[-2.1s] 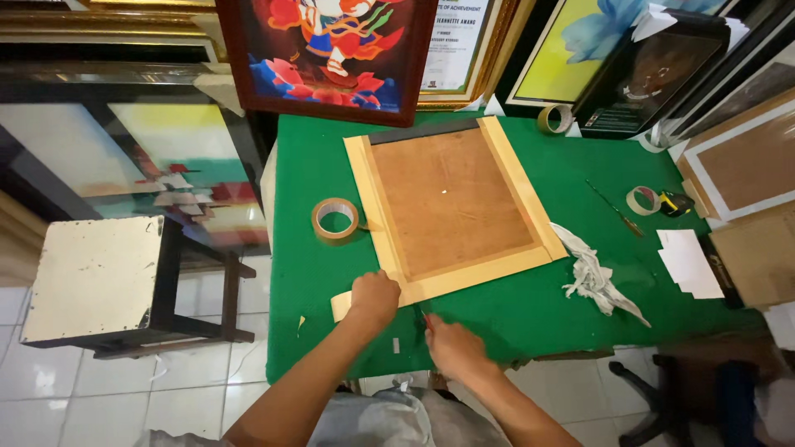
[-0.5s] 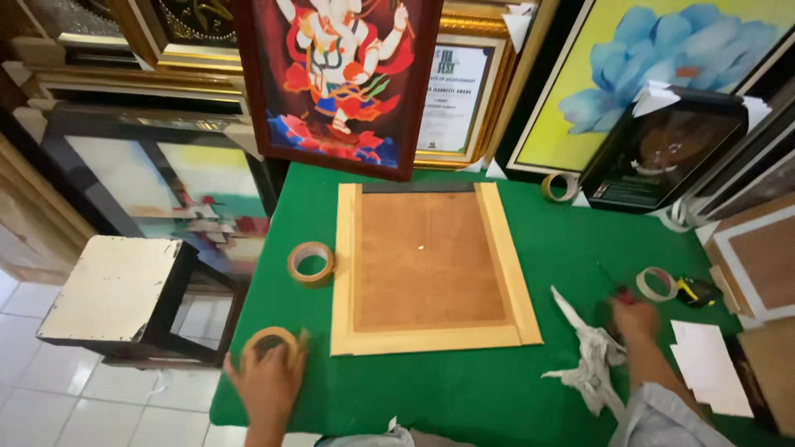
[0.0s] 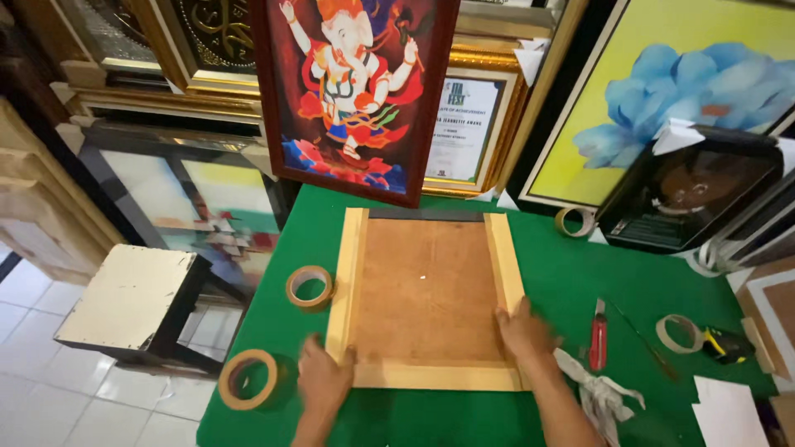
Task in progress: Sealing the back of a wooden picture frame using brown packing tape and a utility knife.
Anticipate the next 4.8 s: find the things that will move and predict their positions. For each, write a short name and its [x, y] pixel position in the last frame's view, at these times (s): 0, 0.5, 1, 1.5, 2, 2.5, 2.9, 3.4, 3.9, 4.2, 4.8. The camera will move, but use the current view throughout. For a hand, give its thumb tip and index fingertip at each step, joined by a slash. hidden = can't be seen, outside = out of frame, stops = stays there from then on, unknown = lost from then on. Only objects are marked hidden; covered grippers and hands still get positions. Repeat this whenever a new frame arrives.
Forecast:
wooden picture frame: [426, 293] [504, 339] [540, 296] [489, 329] [475, 325] [436, 302] [438, 295] stops
brown packing tape roll: [309, 287] [309, 287] [309, 287] [309, 287] [300, 292] [342, 354] [372, 389] [367, 373] [318, 363] [327, 371] [329, 367]
left hand: [348, 348]/[318, 343] [330, 333]/[366, 336] [407, 288]/[419, 307] [402, 231]/[393, 223] [306, 315]/[303, 305] [337, 365]/[332, 372] [367, 404]/[385, 377] [369, 409]/[374, 360] [308, 383]/[325, 357] [329, 387]/[343, 370] [330, 379]/[343, 369]
right hand: [500, 308]/[521, 313] [635, 361]/[637, 375] outside/[575, 427] [643, 389]/[619, 373] [538, 405]/[531, 397] [458, 366]/[438, 378] [405, 373]/[400, 360] [419, 355]/[420, 349] [531, 358]/[533, 346] [528, 368]/[547, 349] [531, 368]/[554, 354]

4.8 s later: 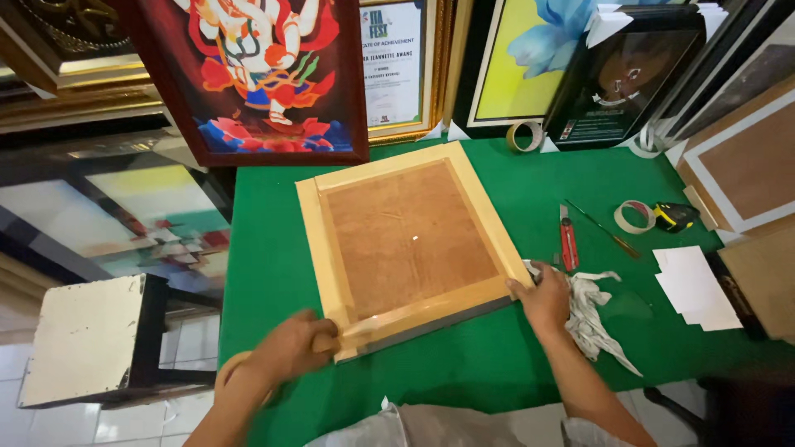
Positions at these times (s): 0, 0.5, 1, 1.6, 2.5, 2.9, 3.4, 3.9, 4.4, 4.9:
red utility knife: [568, 240] [568, 240] [568, 240] [568, 240] [568, 240] [568, 240] [550, 205] [379, 334] [376, 335] [383, 348]
white cloth rag: [588, 313] [548, 318] [409, 391] [500, 350] [392, 386] [546, 341] stops
left hand: [327, 352]/[337, 338] [334, 346]/[340, 335] [337, 351]/[337, 339] [337, 351]/[339, 339] [328, 351]/[331, 342] [331, 351]/[336, 339] [346, 346]/[335, 312] [341, 343]/[336, 314] [345, 342]/[340, 310] [333, 343]/[329, 311]
right hand: [513, 282]/[532, 263] [558, 290]/[562, 274] [348, 367]/[356, 376] [501, 310]/[500, 279] [389, 365]/[374, 327] [540, 270]/[556, 271] [543, 221]/[537, 231] [386, 349]/[375, 322] [384, 351]/[368, 326] [388, 363]/[371, 345]

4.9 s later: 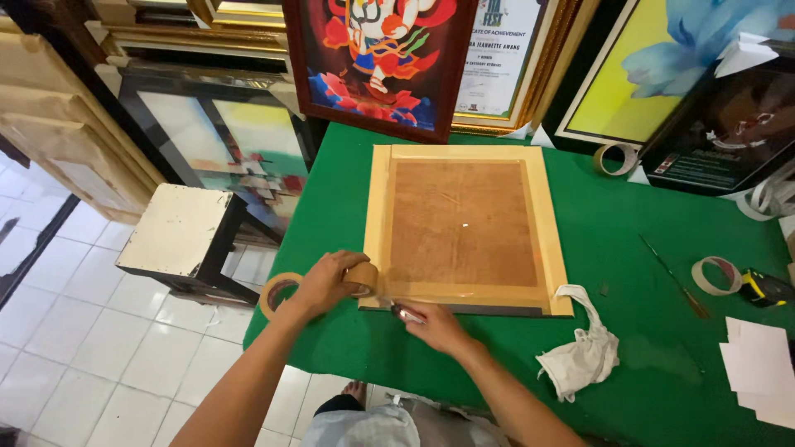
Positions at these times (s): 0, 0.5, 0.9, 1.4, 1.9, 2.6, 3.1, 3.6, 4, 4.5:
brown packing tape roll: [359, 278] [321, 231] [316, 245] stops
tan paper tape roll: [283, 296] [283, 296] [298, 299] [357, 304] [330, 294] stops
red utility knife: [405, 313] [453, 231] [476, 225] stops
left hand: [364, 288]/[369, 261] [334, 253]/[329, 231] [304, 320]/[302, 310] [354, 334]/[370, 296] [318, 310]/[342, 293] [326, 312]/[352, 297] [329, 310]/[355, 296] stops
right hand: [405, 327]/[396, 307] [456, 242]/[455, 224] [371, 282]/[371, 265] [405, 308]/[410, 304] [542, 297]/[549, 298] [541, 302]/[549, 306] [543, 302]/[552, 304] [545, 307]/[562, 297] [552, 308]/[575, 300] [553, 307]/[580, 297]

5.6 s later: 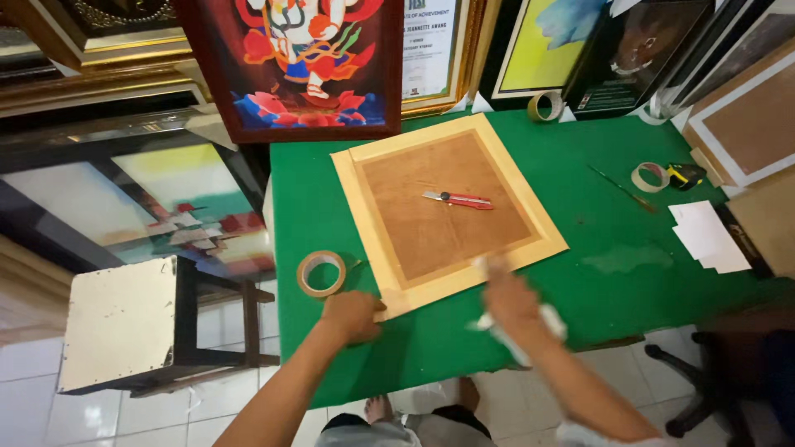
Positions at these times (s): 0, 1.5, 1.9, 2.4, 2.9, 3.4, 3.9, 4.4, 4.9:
tan paper tape roll: [360, 319] [362, 318] [351, 322] [344, 326] [336, 336] [335, 330] [334, 330] [341, 335] [374, 337]
red utility knife: [460, 200] [460, 200] [460, 200] [460, 200] [447, 202] [415, 309] [412, 309] [436, 299] [392, 301]
white cloth rag: [519, 323] [550, 314] [480, 354] [555, 271] [577, 224] stops
left hand: [375, 325]/[385, 311] [383, 327]/[385, 314] [374, 326]/[376, 322] [372, 324]/[375, 322] [374, 323]/[378, 320] [372, 323]/[373, 319] [373, 323]/[371, 319] [373, 329]/[379, 306] [390, 365]/[376, 318]
right hand: [485, 293]/[488, 269] [541, 288]/[547, 247] [431, 329]/[408, 301] [533, 239]/[538, 227] [446, 210]/[455, 211] [412, 318]/[416, 317] [414, 316]/[418, 320] [434, 314]/[435, 316] [397, 307]/[389, 308]

